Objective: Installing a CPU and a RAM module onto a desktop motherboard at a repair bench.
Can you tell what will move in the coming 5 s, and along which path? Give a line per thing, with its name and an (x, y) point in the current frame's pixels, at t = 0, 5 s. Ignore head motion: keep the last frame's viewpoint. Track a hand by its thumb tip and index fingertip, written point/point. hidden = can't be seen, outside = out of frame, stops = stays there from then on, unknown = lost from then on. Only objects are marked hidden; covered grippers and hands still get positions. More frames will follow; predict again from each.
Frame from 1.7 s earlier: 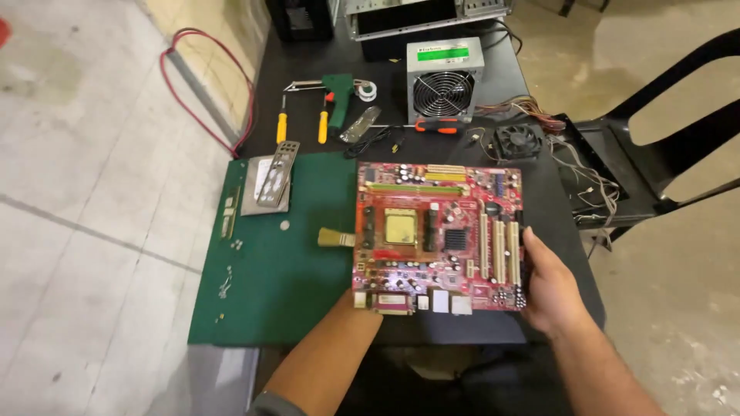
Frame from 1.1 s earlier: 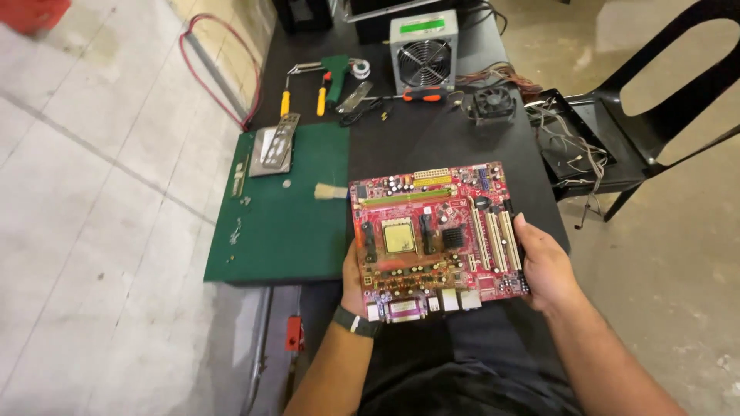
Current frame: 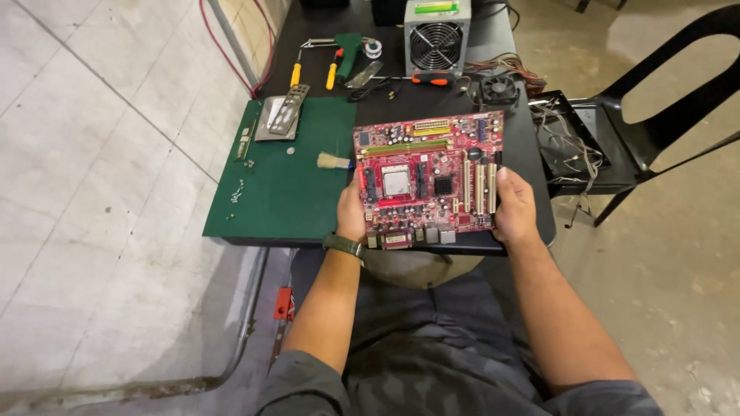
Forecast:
green work mat: (287, 169) (302, 174)
left hand: (349, 174)/(369, 183) (227, 234)/(218, 227)

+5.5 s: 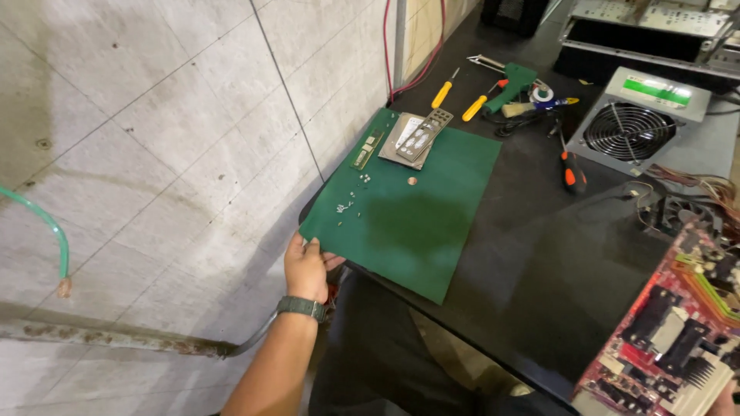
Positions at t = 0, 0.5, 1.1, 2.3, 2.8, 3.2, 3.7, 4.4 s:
red motherboard: hidden hidden (663, 328) (547, 304) (529, 304) stops
green work mat: (404, 202) (413, 215) (449, 235) (490, 244) stops
left hand: (312, 241)/(313, 227) (318, 254)/(318, 238) (353, 271)/(355, 248) (402, 305)/(412, 299) (395, 300)/(386, 272) (395, 301)/(390, 275) (379, 295)/(384, 282) (486, 206)/(491, 209)

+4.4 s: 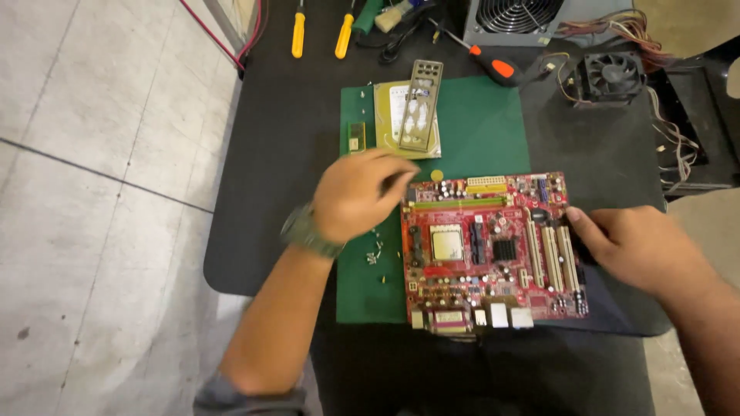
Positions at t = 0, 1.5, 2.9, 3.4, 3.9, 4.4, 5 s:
silver coin-cell battery: (437, 176) (474, 145) hidden (548, 195) (542, 201) stops
left hand: (406, 174)/(413, 170) (473, 152)/(479, 147) (404, 174)/(404, 177) (403, 177)/(404, 182) (401, 177)/(403, 183) stops
right hand: (571, 214)/(602, 251) (549, 136)/(532, 151) (564, 172)/(568, 177) (555, 188)/(557, 190) (544, 198)/(550, 199) (557, 202)/(557, 198) (561, 221)/(546, 209)

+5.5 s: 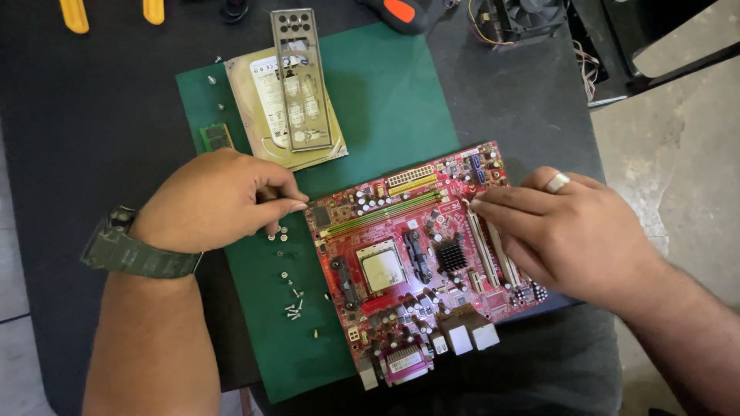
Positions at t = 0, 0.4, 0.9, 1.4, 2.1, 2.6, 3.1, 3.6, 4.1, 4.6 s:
green RAM module: (216, 139) (216, 139) (216, 139) (216, 139) (216, 139) (216, 139) (216, 139) (216, 139) (236, 175) (228, 187)
left hand: (301, 204)/(292, 218) (301, 204)/(295, 216) (300, 205)/(296, 214) (301, 205)/(297, 214) (302, 205)/(296, 215) (298, 200)/(298, 202) (296, 204)/(297, 203) (244, 163)/(247, 168) (244, 203)/(198, 117) (221, 177)/(185, 139)
right hand: (500, 227)/(479, 207) (498, 226)/(481, 209) (483, 206)/(485, 194) (484, 201)/(491, 194) (506, 227)/(490, 208) (500, 223)/(487, 201) (363, 253)/(362, 243) (317, 242)/(329, 233) (560, 181)/(558, 196) (580, 210)/(571, 226)

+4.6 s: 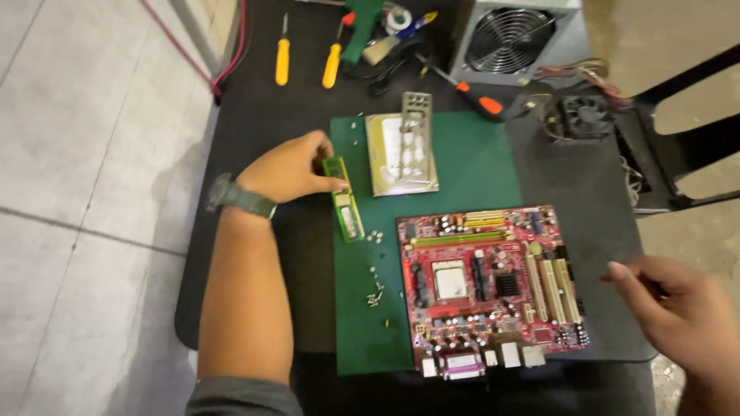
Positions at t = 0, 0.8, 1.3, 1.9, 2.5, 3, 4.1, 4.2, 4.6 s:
blue-handled paintbrush: (399, 37) (399, 37) (399, 37) (399, 37) (399, 37) (385, 44) (529, 118) (501, 128) (516, 125)
green RAM module: (343, 199) (412, 200) (452, 186) (403, 116) (323, 85) (315, 76) (303, 97) (306, 100) (337, 117)
left hand: (344, 189)/(328, 160) (399, 157)/(397, 149) (435, 188)/(438, 172) (389, 140)/(389, 145) (322, 103)/(327, 105) (313, 98)/(314, 98) (318, 115)/(321, 140) (321, 117)/(328, 144) (345, 128)/(353, 159)
right hand: (617, 268)/(609, 282) (471, 201)/(464, 199) (459, 156)/(465, 173) (514, 134)/(512, 166) (475, 54)/(476, 56) (386, 40)/(383, 36) (530, 132)/(513, 82) (515, 142)/(497, 116) (524, 132)/(497, 124)

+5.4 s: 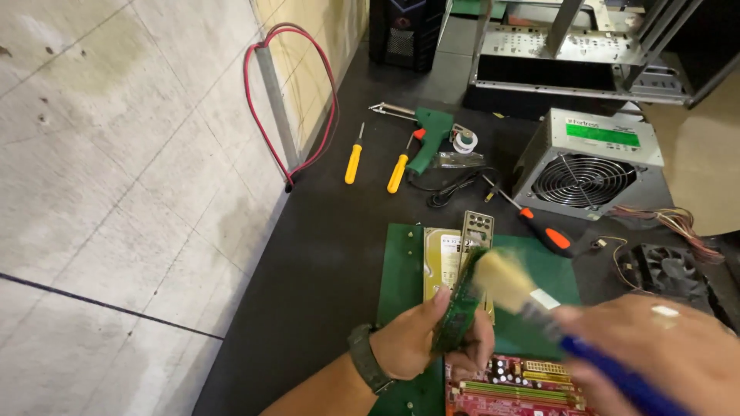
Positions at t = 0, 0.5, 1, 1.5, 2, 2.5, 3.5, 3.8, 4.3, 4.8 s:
blue-handled paintbrush: (572, 341) (528, 384) (568, 319) (565, 343) (515, 395) (580, 301) (618, 295) (529, 348) (558, 329) (534, 347)
green RAM module: (460, 300) (464, 279) (456, 281) (467, 282) (463, 270) (470, 277) (462, 261) (465, 257) (456, 257) (467, 257)
left hand: (442, 289)/(479, 354) (438, 281)/(477, 340) (440, 277)/(465, 342) (448, 280)/(480, 339) (445, 270)/(478, 336) (456, 272)/(503, 327) (461, 285)/(432, 262) (456, 273)/(445, 241) (462, 269)/(438, 239) (458, 279)/(449, 242)
right hand: (566, 360)/(562, 313) (519, 374)/(502, 337) (533, 341)/(522, 301) (547, 366)/(509, 315) (509, 403)/(474, 332) (549, 338)/(520, 293) (607, 305)/(593, 265) (499, 335)/(489, 295) (507, 323)/(499, 290) (487, 341)/(461, 305)

